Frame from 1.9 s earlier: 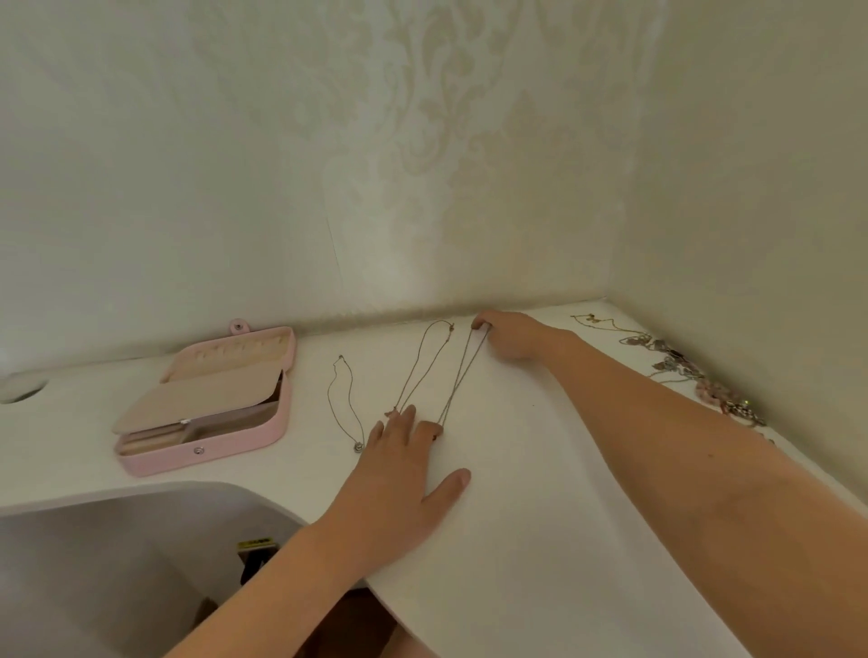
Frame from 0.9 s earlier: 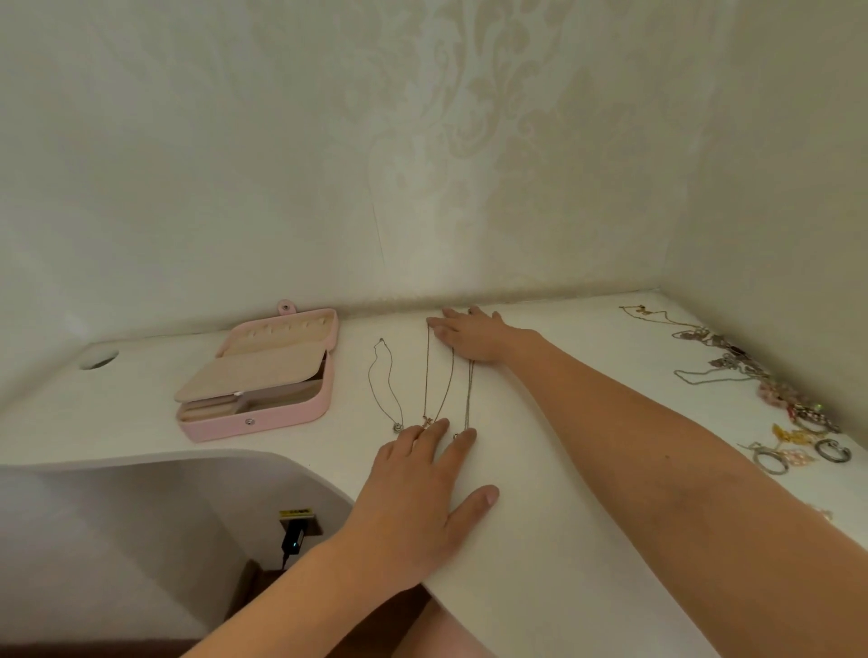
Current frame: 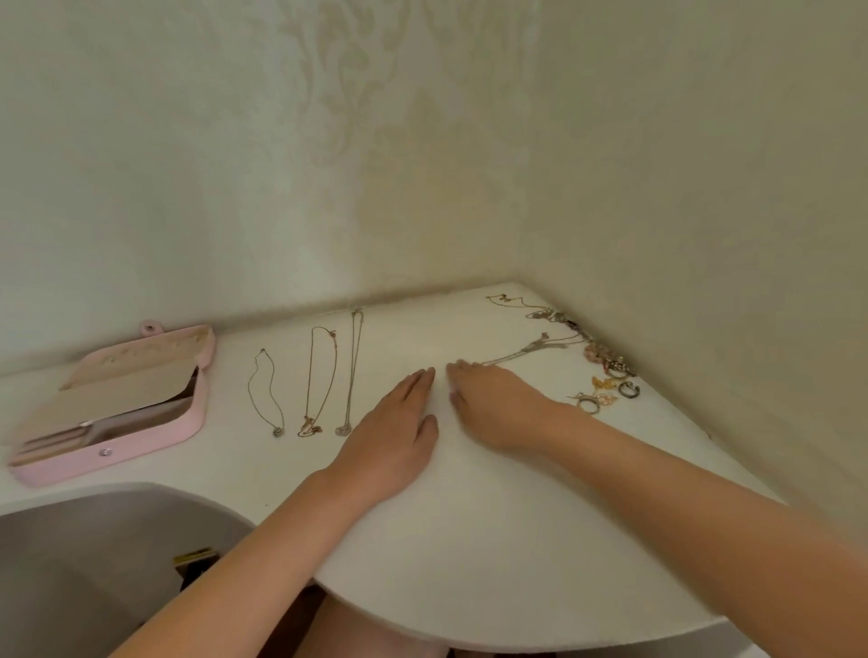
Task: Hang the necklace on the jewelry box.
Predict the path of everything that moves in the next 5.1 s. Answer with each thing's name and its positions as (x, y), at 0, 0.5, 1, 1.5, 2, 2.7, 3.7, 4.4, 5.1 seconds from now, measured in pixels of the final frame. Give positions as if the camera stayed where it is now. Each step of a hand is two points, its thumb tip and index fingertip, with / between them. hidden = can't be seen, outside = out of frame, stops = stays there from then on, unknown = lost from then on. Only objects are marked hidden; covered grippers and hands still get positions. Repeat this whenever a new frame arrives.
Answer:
plain silver chain: (509, 355) (479, 375) (473, 386) (464, 411) (431, 448) (422, 397) (421, 369) stops
necklace with rectangular pendant: hidden hidden hidden (537, 337) (543, 329) (529, 353) (504, 401) (485, 430) (517, 470)
left hand: (432, 410)/(432, 361) (469, 433)/(462, 383) (436, 509)/(456, 445) (425, 484)/(443, 453) (491, 382)/(485, 352) (456, 337)/(450, 309) (486, 507)/(510, 450) (433, 548)/(432, 510) (454, 474)/(455, 428)
right hand: (454, 386)/(452, 378) (543, 351)/(503, 361) (552, 349)/(517, 334) (548, 340)/(537, 339) (577, 326)/(546, 310) (527, 396)/(478, 372) (559, 358)/(516, 365) (577, 369)/(545, 390) (579, 505)/(543, 517)

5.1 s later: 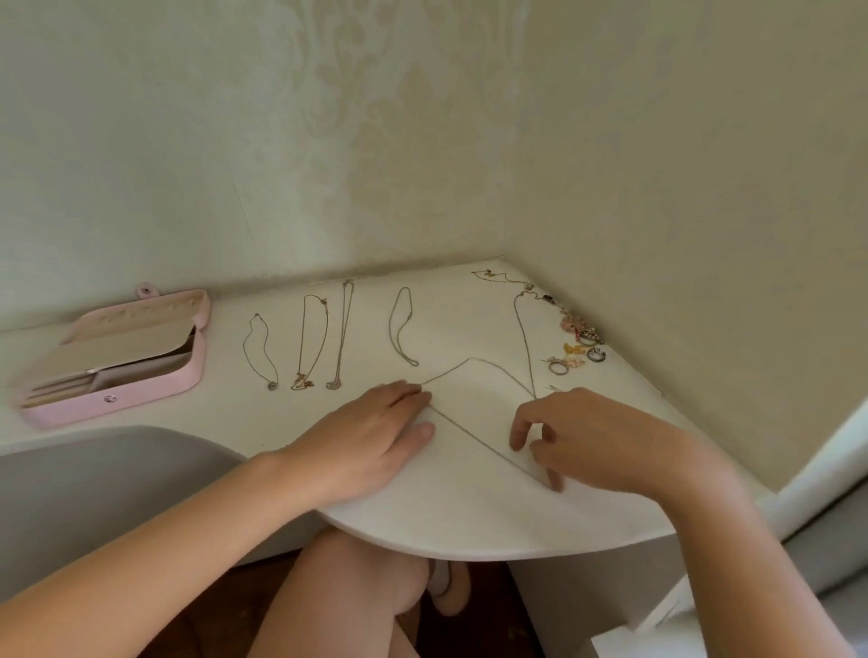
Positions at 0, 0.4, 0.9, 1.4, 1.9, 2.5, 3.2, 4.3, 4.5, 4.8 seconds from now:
necklace with rectangular pendant: (488, 414) (499, 427) (489, 415) (470, 440) (472, 453) (475, 448) (462, 358) (455, 326) stops
necklace with dark teardrop pendant: (522, 332) (522, 332) (530, 349) (535, 346) (530, 320) (530, 320) (530, 320) (525, 350) (523, 315) (503, 294)
left hand: (433, 419)/(435, 382) (448, 393)/(429, 397) (512, 476)/(504, 388) (492, 584)/(539, 500) (417, 373)/(392, 365) (419, 383)/(398, 388) (436, 287)/(428, 289) (521, 323)/(523, 318) (509, 281)/(514, 299) (456, 264)/(463, 284)
right hand: (540, 444)/(509, 454) (545, 378)/(530, 385) (523, 366)/(518, 329) (525, 341)/(526, 319) (496, 430)/(500, 418) (511, 469)/(537, 443) (466, 425)/(511, 411) (513, 291)/(515, 298) (525, 269)/(519, 271) (551, 270)/(541, 285)

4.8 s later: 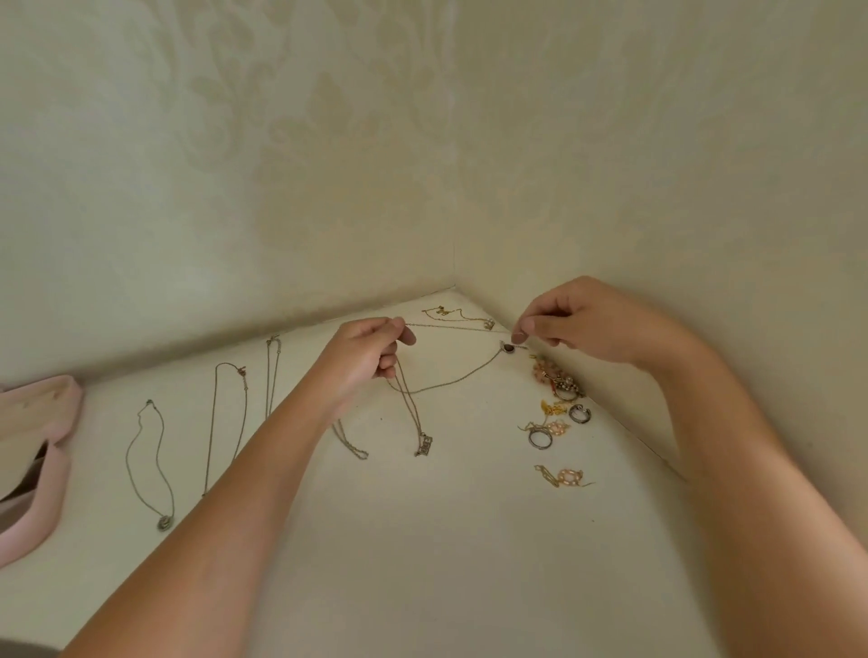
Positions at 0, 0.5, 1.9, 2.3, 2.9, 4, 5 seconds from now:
necklace with dark teardrop pendant: (464, 355) (476, 367) (436, 381) (442, 385) (448, 388) stops
left hand: (403, 319)/(414, 344) (472, 339)/(476, 315) (380, 290)/(385, 307) (385, 285)/(387, 294) (426, 306)/(439, 313) (438, 328)/(444, 333) (432, 325)/(443, 325)
right hand: (519, 323)/(510, 341) (484, 323)/(485, 315) (509, 323)/(501, 325) (487, 288)/(465, 297) (451, 318)/(445, 312) (439, 311)/(434, 317) (462, 308)/(451, 302)

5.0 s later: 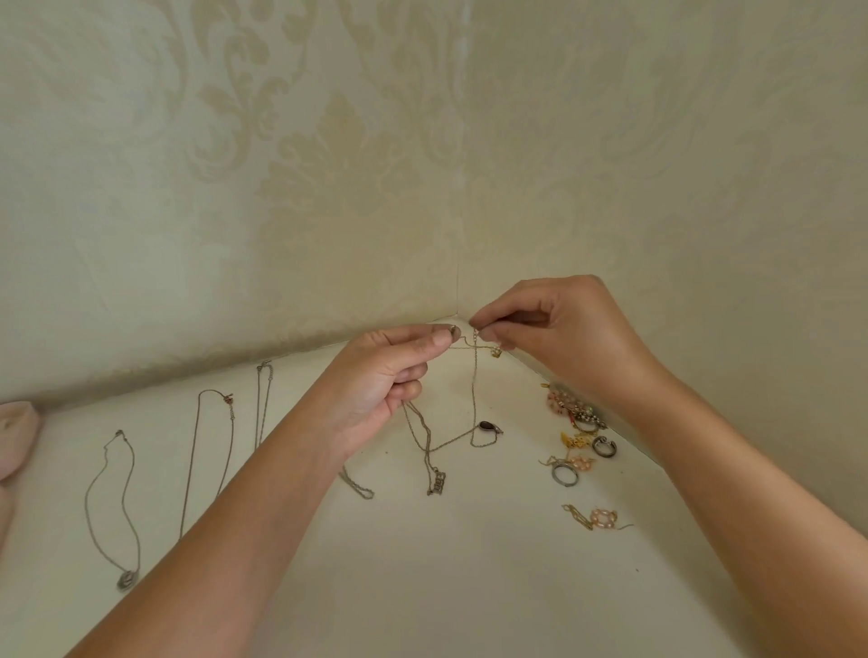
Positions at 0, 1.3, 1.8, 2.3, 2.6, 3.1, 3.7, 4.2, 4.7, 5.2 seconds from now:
necklace with dark teardrop pendant: (467, 421) (469, 425) (475, 423) (477, 422) (477, 423) (476, 423) (476, 423) (477, 422) (511, 355) (552, 439)
left hand: (455, 344)/(467, 344) (455, 341)/(464, 331) (460, 351)/(469, 352) (457, 349)/(465, 352) (457, 349)/(464, 351) (459, 355)/(462, 357) (464, 355)/(471, 360) (462, 346)/(464, 352) (527, 395)/(543, 388) (542, 456)/(543, 462)
right hand: (484, 327)/(473, 320) (479, 353)/(473, 346) (482, 355)/(520, 331) (479, 353)/(525, 330) (478, 353)/(524, 332) (482, 362)/(520, 349) (482, 357)/(523, 351) (480, 353)/(481, 343) (540, 257)/(522, 265) (562, 261)/(546, 272)

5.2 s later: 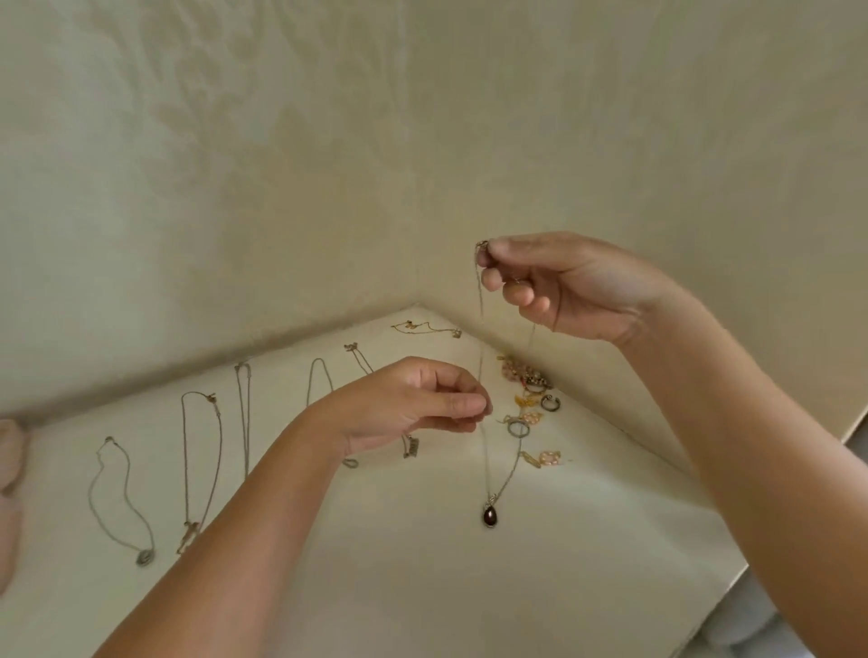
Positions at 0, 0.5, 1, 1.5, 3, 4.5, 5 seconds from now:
silver necklace with round pendant: (117, 502) (117, 502) (117, 502) (117, 502) (117, 502) outside outside
necklace with dark teardrop pendant: (498, 393) (453, 408) (453, 408) (453, 408) (453, 408) hidden hidden
thin gold necklace: (426, 328) (421, 325) (442, 335) (452, 357) (429, 349) stops
pink jewelry box: (9, 495) (9, 495) (9, 495) (9, 495) outside outside outside
left hand: (491, 408)/(492, 412) (383, 375)/(388, 363) (393, 385)/(391, 363) (399, 388)/(398, 369) outside outside outside
right hand: (491, 251)/(479, 261) (450, 324)/(438, 329) (495, 357)/(468, 354) (512, 424)/(455, 399) (130, 433)/(118, 420) outside outside

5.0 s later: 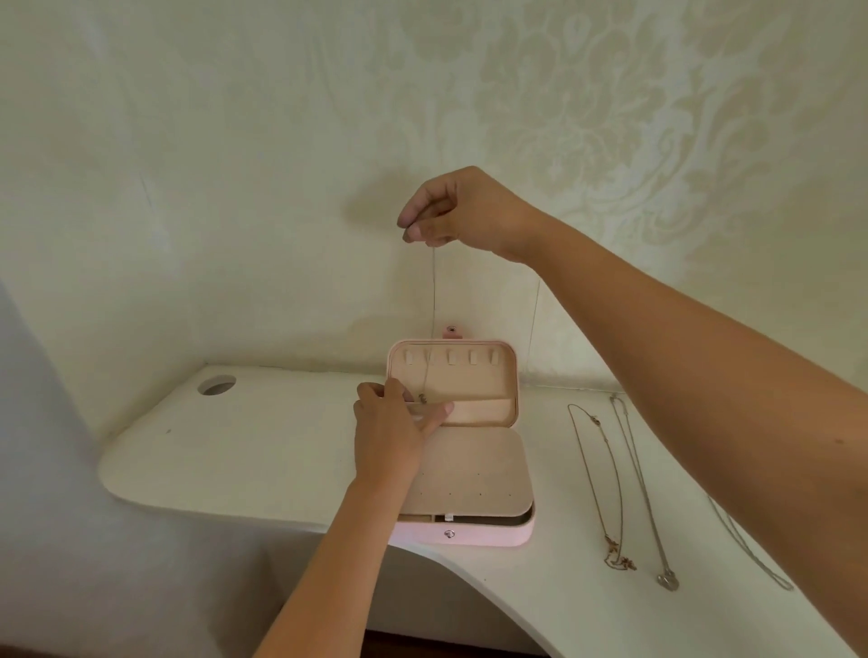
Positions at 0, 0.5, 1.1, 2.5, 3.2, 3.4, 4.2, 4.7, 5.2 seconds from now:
silver necklace with round pendant: (433, 322) (426, 329) (422, 368) (405, 361) (400, 365) (401, 366) (429, 393) stops
pink jewelry box: (458, 444) (458, 446) (464, 457) (462, 449) (463, 449) (464, 450) (458, 444) (468, 457) (486, 474)
left hand: (449, 401)/(408, 398) (423, 384)/(404, 394) (406, 385)/(403, 404) (416, 383)/(409, 400) (417, 394)/(410, 409) (417, 391)/(409, 406) (415, 387)/(409, 400) (429, 406)/(429, 422) (437, 409)/(446, 424)
right hand: (412, 239)/(403, 229) (411, 259)/(405, 246) (418, 329)/(418, 324) (424, 345)/(408, 343) (403, 335)/(391, 342) (411, 341)/(394, 346) (429, 336)/(418, 341) (619, 459)/(598, 451) (652, 602)/(594, 571)

